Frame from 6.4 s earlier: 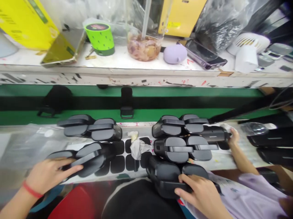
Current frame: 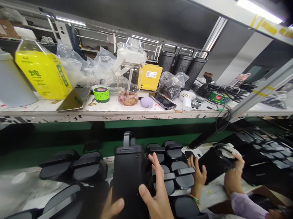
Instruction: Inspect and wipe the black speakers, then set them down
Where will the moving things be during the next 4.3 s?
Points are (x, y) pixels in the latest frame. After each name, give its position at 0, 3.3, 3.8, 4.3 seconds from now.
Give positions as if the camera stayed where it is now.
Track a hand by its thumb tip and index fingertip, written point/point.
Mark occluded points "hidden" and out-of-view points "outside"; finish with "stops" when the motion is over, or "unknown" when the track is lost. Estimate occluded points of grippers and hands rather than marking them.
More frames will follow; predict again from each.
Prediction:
black speaker with handle: (69, 203) (69, 203) (69, 203) (65, 215)

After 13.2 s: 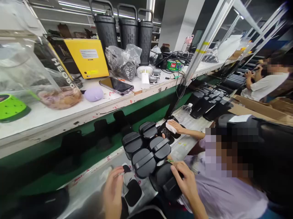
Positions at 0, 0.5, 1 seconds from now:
black speaker with handle: (168, 181) (155, 186) (130, 196)
left hand: (122, 175)/(124, 173) outside/(125, 190) (64, 215)/(77, 177)

